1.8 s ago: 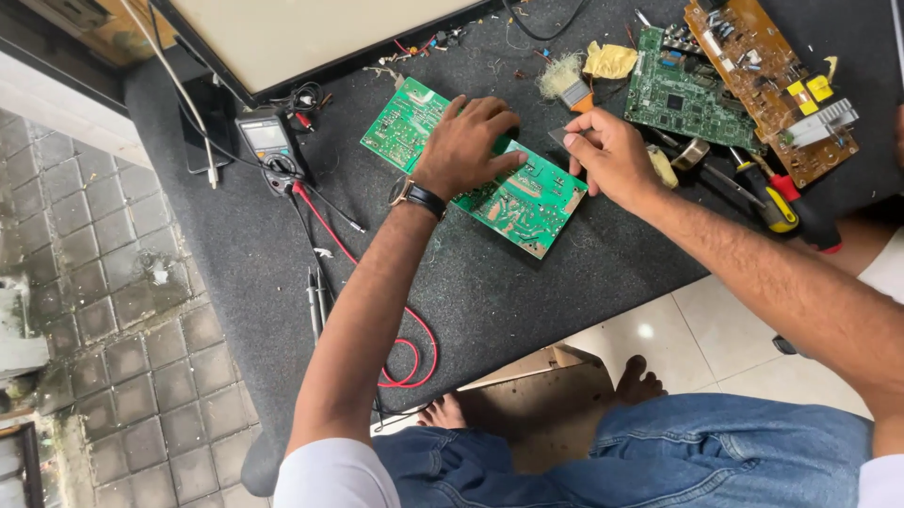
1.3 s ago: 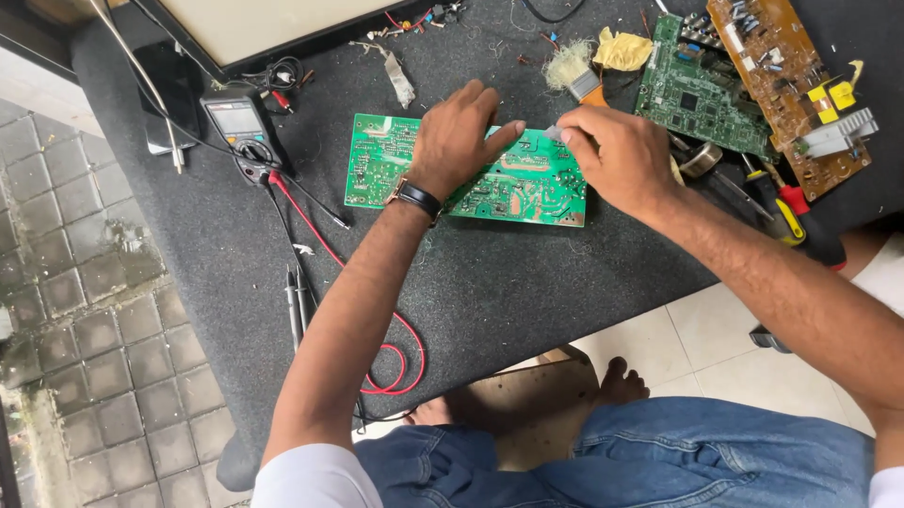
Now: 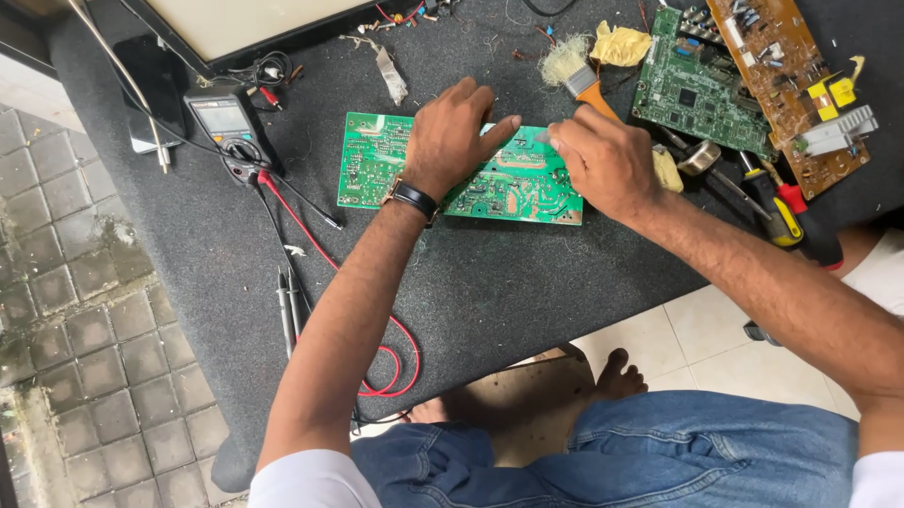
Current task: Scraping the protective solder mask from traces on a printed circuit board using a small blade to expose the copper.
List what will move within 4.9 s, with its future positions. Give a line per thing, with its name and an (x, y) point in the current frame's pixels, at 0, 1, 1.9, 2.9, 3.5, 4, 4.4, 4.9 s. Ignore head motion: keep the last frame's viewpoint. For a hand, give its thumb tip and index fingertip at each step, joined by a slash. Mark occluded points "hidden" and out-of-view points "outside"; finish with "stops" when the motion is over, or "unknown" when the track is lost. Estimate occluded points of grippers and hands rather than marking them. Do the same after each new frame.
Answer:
small metal blade: (544, 137) (537, 149) (542, 141) (537, 150) (534, 142) (529, 147) stops

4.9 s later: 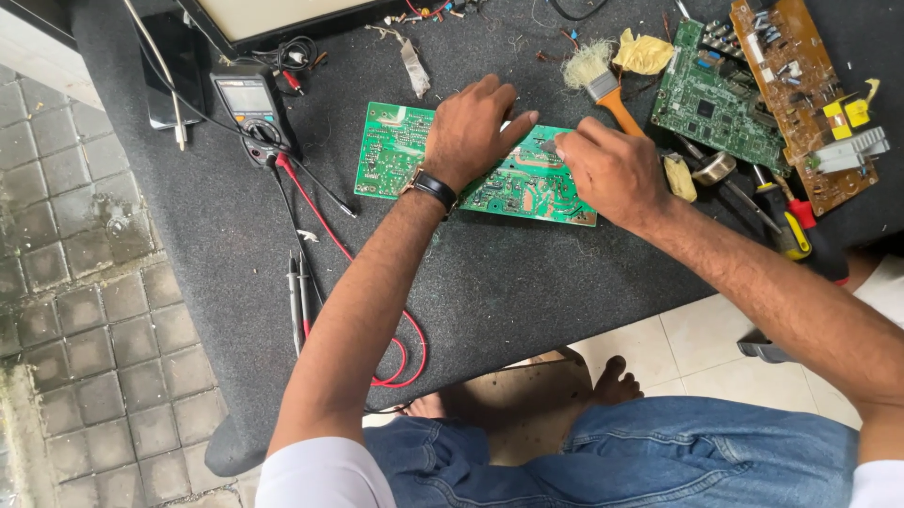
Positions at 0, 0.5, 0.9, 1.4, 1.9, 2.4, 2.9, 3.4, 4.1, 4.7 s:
long green circuit board: (477, 162) (478, 163) (478, 163) (477, 163) (478, 163) (482, 164) (485, 164) (485, 164) (480, 187) (594, 164)
small metal blade: (549, 147) (547, 144) (547, 144) (546, 141) (546, 135) (581, 120) (576, 126) (573, 126) (595, 120) hidden
left hand: (536, 116)/(504, 118) (536, 115)/(503, 117) (536, 114)/(503, 117) (536, 113)/(503, 117) (534, 111)/(501, 116) (525, 104)/(504, 115) (526, 45)/(513, 105) (516, 40)/(507, 89) (555, 165)/(510, 161) (576, 93)/(551, 153)
right hand: (563, 145)/(564, 147) (562, 138)/(562, 145) (562, 141)/(562, 145) (562, 139)/(563, 144) (561, 135)/(565, 142) (595, 123)/(590, 113) (586, 127)/(580, 114) (583, 128)/(577, 117) (604, 124)/(601, 108) (614, 111)/(614, 110)

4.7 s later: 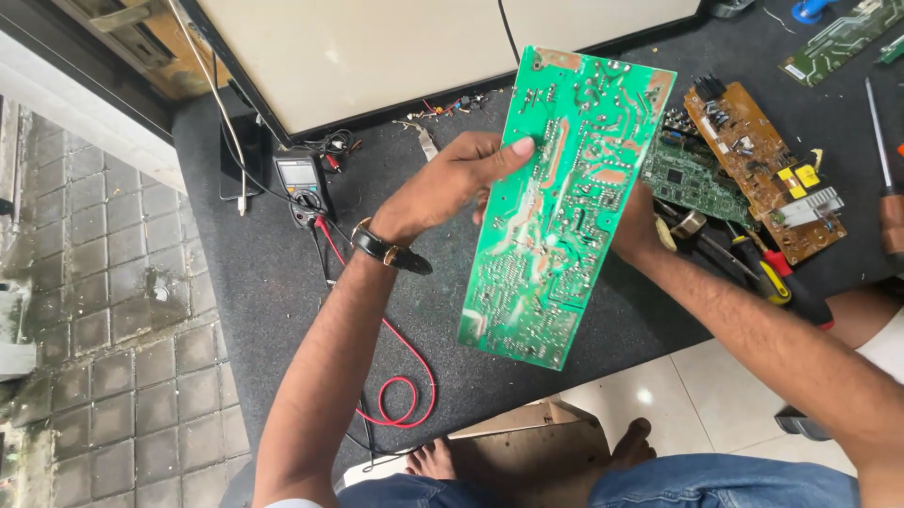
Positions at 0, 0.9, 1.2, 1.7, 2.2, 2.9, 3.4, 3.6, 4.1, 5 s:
long green circuit board: (565, 206) (532, 211) (497, 217) (474, 238) (467, 239) (476, 248) stops
small metal blade: hidden hidden (556, 187) (553, 193) (569, 178) (514, 245) stops
left hand: (531, 145)/(521, 191) (502, 150)/(498, 189) (456, 167)/(460, 195) (463, 170)/(467, 203) (473, 177)/(463, 212) (508, 192)/(478, 204) stops
right hand: (585, 169)/(585, 169) (571, 191)/(570, 188) (570, 192)/(568, 179) (567, 198)/(566, 183) (574, 186)/(579, 169) (527, 244)/(522, 241) (523, 249)/(527, 257) stops

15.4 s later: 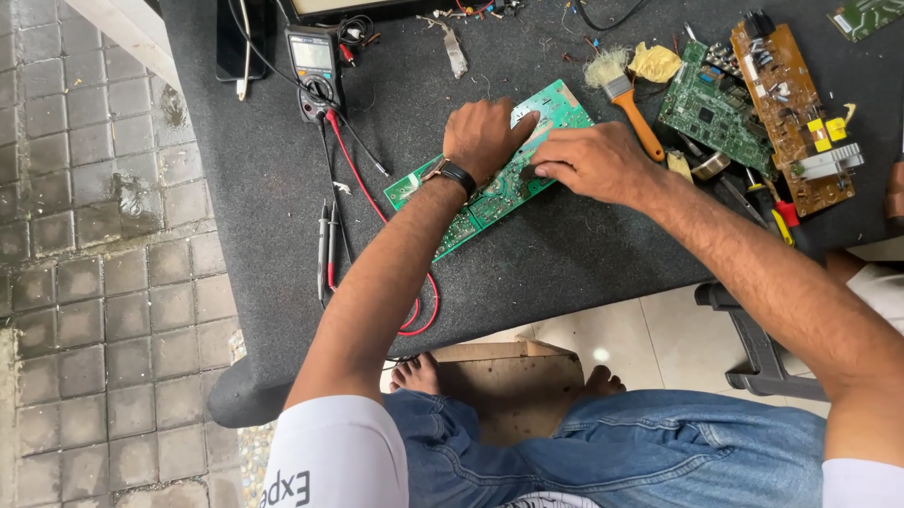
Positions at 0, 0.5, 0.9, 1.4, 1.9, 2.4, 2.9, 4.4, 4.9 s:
right hand: (535, 167)/(539, 168) (528, 172)/(532, 176) (542, 177)/(542, 171) (540, 180)/(546, 180) (539, 180)/(548, 181) (541, 184)/(547, 184) (542, 183)/(550, 185) stops

